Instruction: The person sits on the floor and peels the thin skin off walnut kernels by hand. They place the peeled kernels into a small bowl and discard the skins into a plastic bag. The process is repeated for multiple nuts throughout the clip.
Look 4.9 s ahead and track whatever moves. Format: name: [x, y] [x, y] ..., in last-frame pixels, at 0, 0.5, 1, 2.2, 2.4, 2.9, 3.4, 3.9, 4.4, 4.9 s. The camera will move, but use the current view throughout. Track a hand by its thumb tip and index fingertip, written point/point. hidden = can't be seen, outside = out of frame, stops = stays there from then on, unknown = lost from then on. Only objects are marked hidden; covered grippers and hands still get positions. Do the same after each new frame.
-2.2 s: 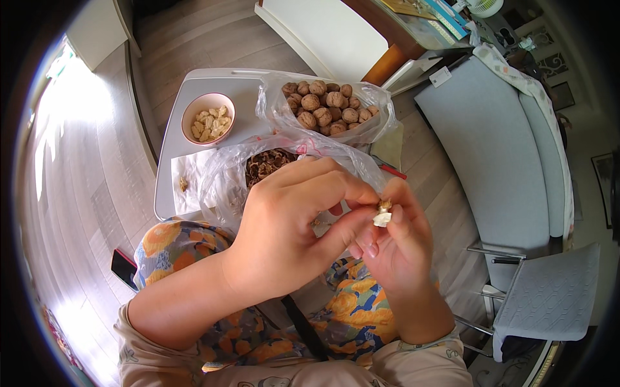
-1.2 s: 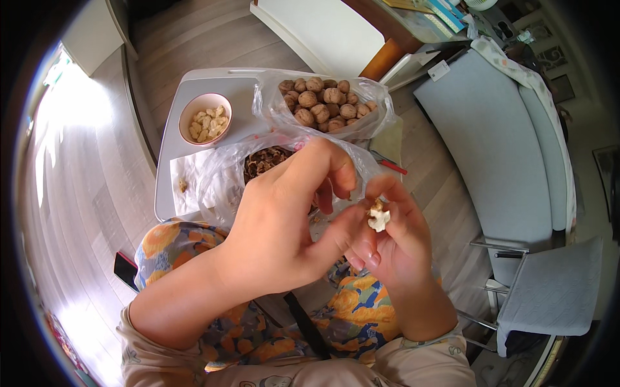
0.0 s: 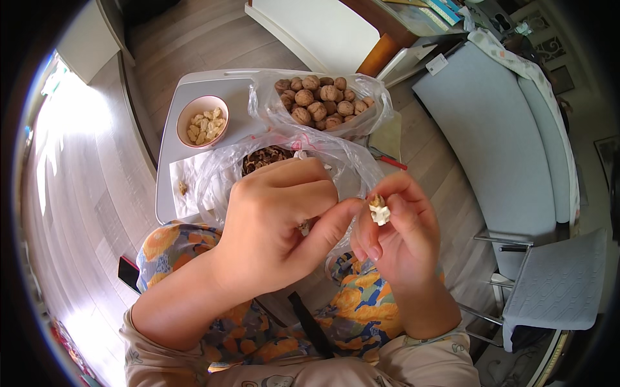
pale walnut kernel: [379, 211] [375, 215] [374, 214] [375, 221] [378, 217] [369, 215] [364, 231] [380, 211] [368, 212] [367, 212]
left hand: [332, 208]/[324, 210] [341, 207]/[344, 197] [336, 204]/[343, 192] [331, 201]/[316, 211] [342, 204]/[337, 200] [331, 208]/[340, 206] [335, 217]/[339, 212] [331, 203]/[321, 203] [343, 209]/[343, 195] [341, 205]/[343, 194]
right hand: [400, 201]/[375, 197] [391, 204]/[380, 204] [388, 205]/[382, 208] [387, 210]/[382, 212] [393, 207]/[384, 209] [385, 209]/[373, 205] [377, 229]/[370, 214] [392, 207]/[381, 201] [377, 215]/[381, 204] [372, 217]/[379, 205]

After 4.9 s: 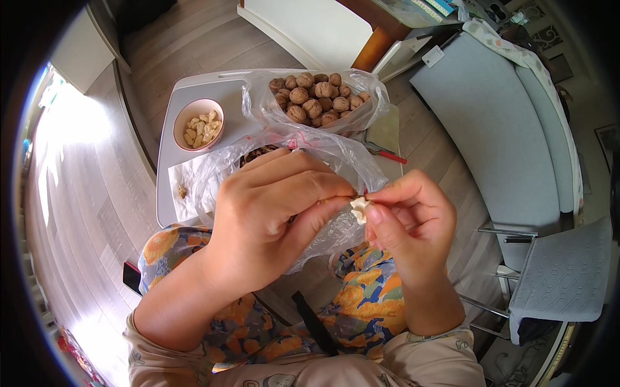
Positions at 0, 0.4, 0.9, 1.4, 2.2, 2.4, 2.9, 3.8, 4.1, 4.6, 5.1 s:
pale walnut kernel: [359, 208] [356, 206] [348, 222] [359, 209] [369, 204] [370, 205] [361, 191] [364, 198] [361, 200] [372, 196] [366, 195]
left hand: [333, 202]/[334, 191] [320, 201]/[328, 193] [321, 209]/[326, 201] [327, 194]/[315, 188] [332, 209]/[335, 198] [328, 212]/[336, 204] [324, 202]/[326, 200] [342, 207]/[334, 199] [335, 205]/[331, 193] [328, 206]/[325, 202] [335, 206]/[338, 195]
right hand: [366, 214]/[373, 201] [363, 212]/[370, 200] [355, 227]/[359, 211] [353, 221]/[366, 195] [358, 218]/[371, 191] [360, 215]/[369, 192] [353, 206]/[348, 173] [368, 211]/[347, 164] [371, 209]/[343, 162] [384, 205]/[351, 161] [373, 205]/[352, 165]

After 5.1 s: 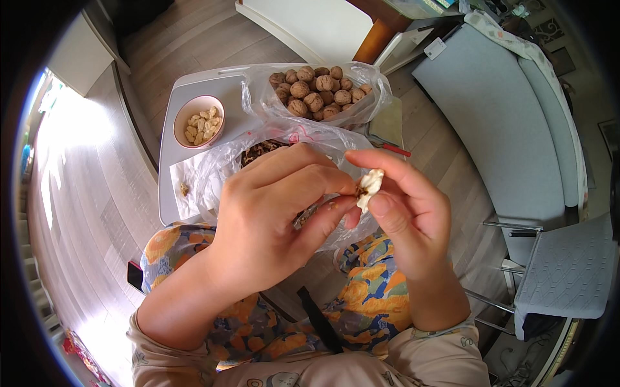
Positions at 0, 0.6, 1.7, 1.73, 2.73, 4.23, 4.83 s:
right hand: [375, 199]/[353, 158] [371, 202]/[350, 156] [371, 202]/[343, 156] [369, 203]/[342, 156] [366, 208]/[340, 157] [363, 209]/[360, 156] [353, 208]/[355, 154]

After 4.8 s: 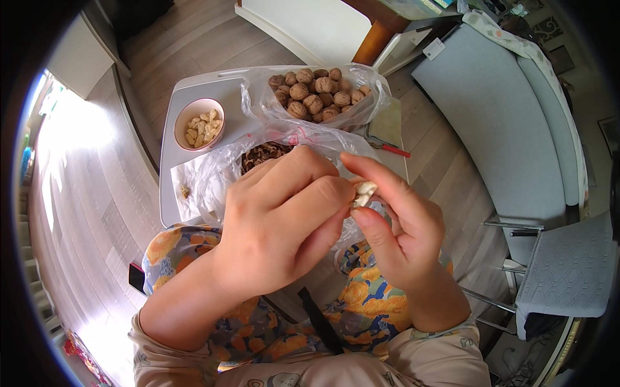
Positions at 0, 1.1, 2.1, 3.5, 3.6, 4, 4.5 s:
pale walnut kernel: [362, 193] [363, 192] [377, 181] [247, 87] [221, 108] hidden hidden
clear plastic bag of walnut shells: [268, 158] [268, 158] [268, 158] [268, 158] [268, 158] [247, 190] [287, 170]
left hand: [334, 209]/[345, 192] [336, 202]/[334, 189] [318, 181]/[306, 182] [292, 206]/[275, 200] [275, 220]/[269, 210] [253, 237]/[264, 222] [231, 124]/[237, 117]
right hand: [352, 209]/[352, 156] [358, 200]/[354, 158] [389, 189]/[375, 152] [242, 95]/[241, 85] [219, 112]/[219, 105] [219, 129]/[221, 121] [374, 160]/[377, 162]

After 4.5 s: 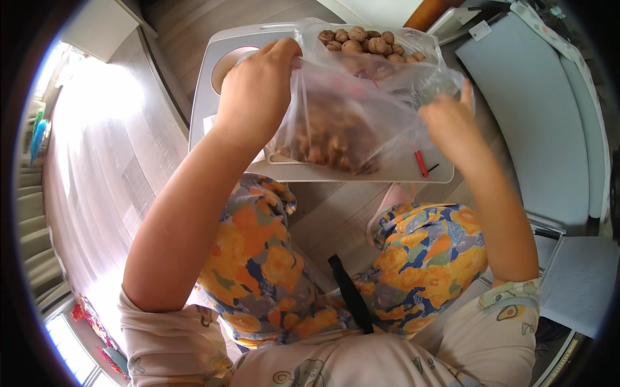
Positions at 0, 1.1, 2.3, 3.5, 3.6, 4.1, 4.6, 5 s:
brown-skinned walnut kernel: hidden hidden hidden hidden hidden hidden [383, 80] [376, 98]
left hand: [287, 68]/[294, 62] [176, 62]/[188, 69] [222, 141]/[216, 134] [218, 44]/[229, 42] [210, 42]/[220, 43] [248, 30]/[256, 30] [344, 55]/[351, 59] [363, 146]/[359, 140]
right hand: [427, 129]/[430, 131] [299, 230]/[300, 230] [387, 125]/[386, 118] [301, 208]/[300, 207] [302, 210]/[302, 209] [314, 202]/[314, 202] [398, 150]/[401, 150] [397, 123]/[406, 127]

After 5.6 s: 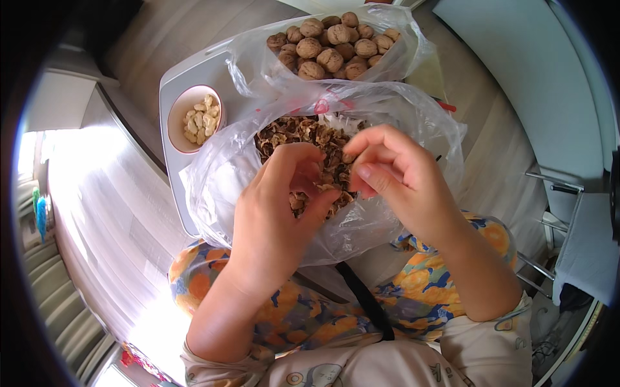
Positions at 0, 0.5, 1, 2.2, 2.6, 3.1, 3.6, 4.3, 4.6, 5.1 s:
brown-skinned walnut kernel: [326, 184] [351, 188] [350, 193] [353, 195] [347, 196] [343, 206] [349, 190] [341, 199] [342, 200] [212, 156]
left hand: [328, 194]/[313, 159] [334, 201]/[324, 177] [342, 203]/[331, 191] [324, 196]/[317, 184] [326, 203]/[324, 190] [308, 185]/[299, 175] [335, 197]/[333, 174] [331, 199]/[326, 182] [328, 198]/[328, 181] [194, 166]/[198, 154]
right hand: [355, 174]/[354, 166] [362, 185]/[344, 166] [355, 195]/[345, 174] [368, 197]/[349, 166] [359, 201]/[350, 172] [354, 201]/[337, 181] [363, 186]/[355, 163] [352, 184]/[349, 177] [360, 172]/[348, 175] [197, 99]/[202, 101]

